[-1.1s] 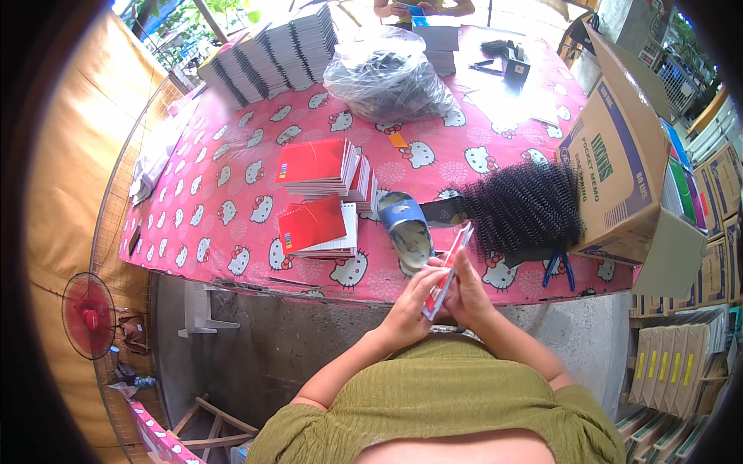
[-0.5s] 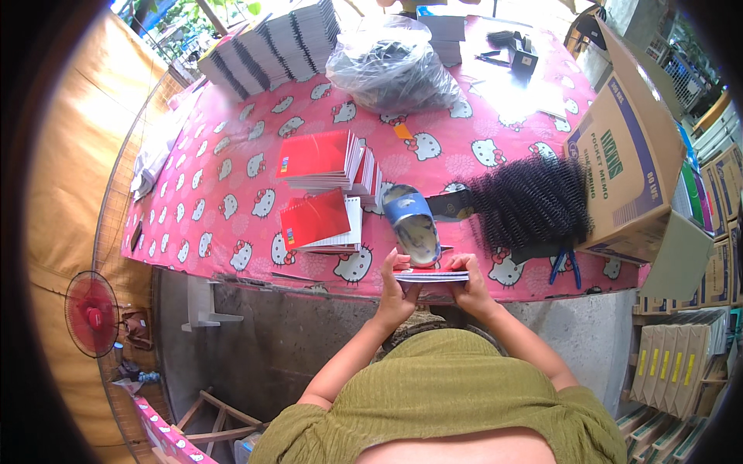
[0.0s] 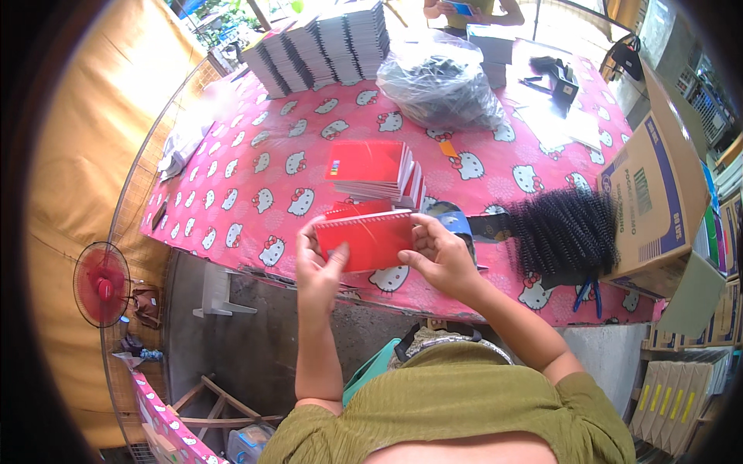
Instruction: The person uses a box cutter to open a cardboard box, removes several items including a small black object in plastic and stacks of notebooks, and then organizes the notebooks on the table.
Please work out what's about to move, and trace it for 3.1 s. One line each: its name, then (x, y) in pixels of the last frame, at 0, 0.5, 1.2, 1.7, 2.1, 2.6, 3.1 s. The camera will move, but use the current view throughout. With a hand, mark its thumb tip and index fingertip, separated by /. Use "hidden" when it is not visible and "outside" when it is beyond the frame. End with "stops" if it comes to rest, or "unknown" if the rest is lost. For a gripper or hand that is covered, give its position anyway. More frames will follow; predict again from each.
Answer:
red pocket notebook: (365, 241) (364, 227) (356, 229) (358, 227) (356, 225) (356, 225) hidden
left hand: (348, 243)/(323, 215) (346, 224)/(335, 206) (298, 200)/(343, 216) (316, 198)/(347, 209) (245, 200)/(255, 196) (417, 81)/(431, 15) (718, 195)/(711, 183)
right hand: (404, 256)/(411, 220) (382, 223)/(405, 219) (378, 212)/(394, 222) (366, 215)/(396, 229) (427, 299)/(431, 272) (693, 353)/(711, 334) (693, 297)/(720, 262)

